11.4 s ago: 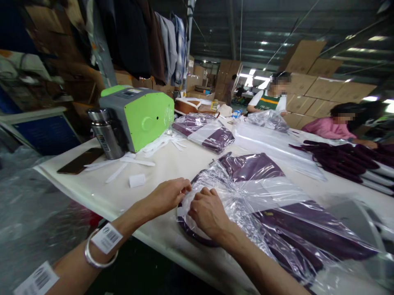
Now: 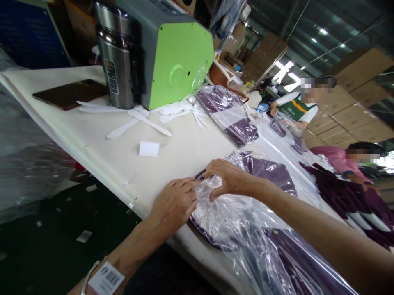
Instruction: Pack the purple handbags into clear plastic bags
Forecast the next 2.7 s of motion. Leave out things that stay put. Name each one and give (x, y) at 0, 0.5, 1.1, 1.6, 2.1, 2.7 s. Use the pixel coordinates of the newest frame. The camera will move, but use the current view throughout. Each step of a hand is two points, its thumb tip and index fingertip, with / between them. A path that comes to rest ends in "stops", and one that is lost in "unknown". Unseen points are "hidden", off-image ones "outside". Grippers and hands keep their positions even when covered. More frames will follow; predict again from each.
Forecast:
purple handbag in clear plastic bag: (266, 215) (269, 213) (284, 223) (311, 241) (280, 226) (303, 246)
left hand: (197, 198)/(198, 198) (197, 197)/(196, 199) (189, 183)/(185, 177) (240, 232)/(251, 213) (281, 290)/outside (261, 293)/(281, 287)
right hand: (209, 200)/(207, 179) (193, 165)/(192, 153) (200, 160)/(196, 153) outside/(312, 275) outside/(327, 273) outside

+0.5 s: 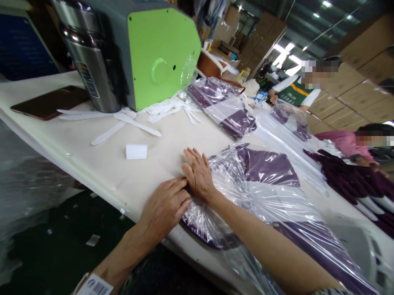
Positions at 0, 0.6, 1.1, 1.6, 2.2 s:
purple handbag in clear plastic bag: (265, 210) (283, 218) (312, 236) (280, 220) (304, 242)
left hand: (189, 198)/(188, 200) (178, 185)/(176, 178) (234, 232)/(245, 211) (283, 288)/(292, 293) (258, 294)/(280, 287)
right hand: (184, 165)/(184, 152) (190, 159)/(187, 152) outside/(313, 273) outside/(334, 265) outside

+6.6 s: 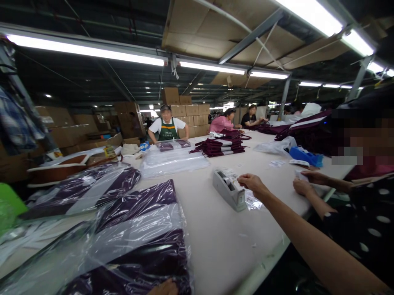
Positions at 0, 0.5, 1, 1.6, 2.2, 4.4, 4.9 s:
purple handbag in clear plastic bag: hidden (125, 251) (131, 254) (129, 254) (122, 261) hidden (148, 214)
right hand: (237, 180)/(240, 180) (241, 199)/(249, 203) (203, 254)/(208, 243) (193, 265)/(206, 263) (188, 267)/(195, 245) unknown

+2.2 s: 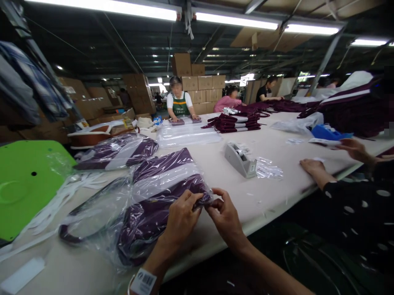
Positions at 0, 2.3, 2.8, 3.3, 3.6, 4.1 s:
purple handbag in clear plastic bag: (157, 197) hidden (170, 173) (170, 177) (173, 174) (174, 173)

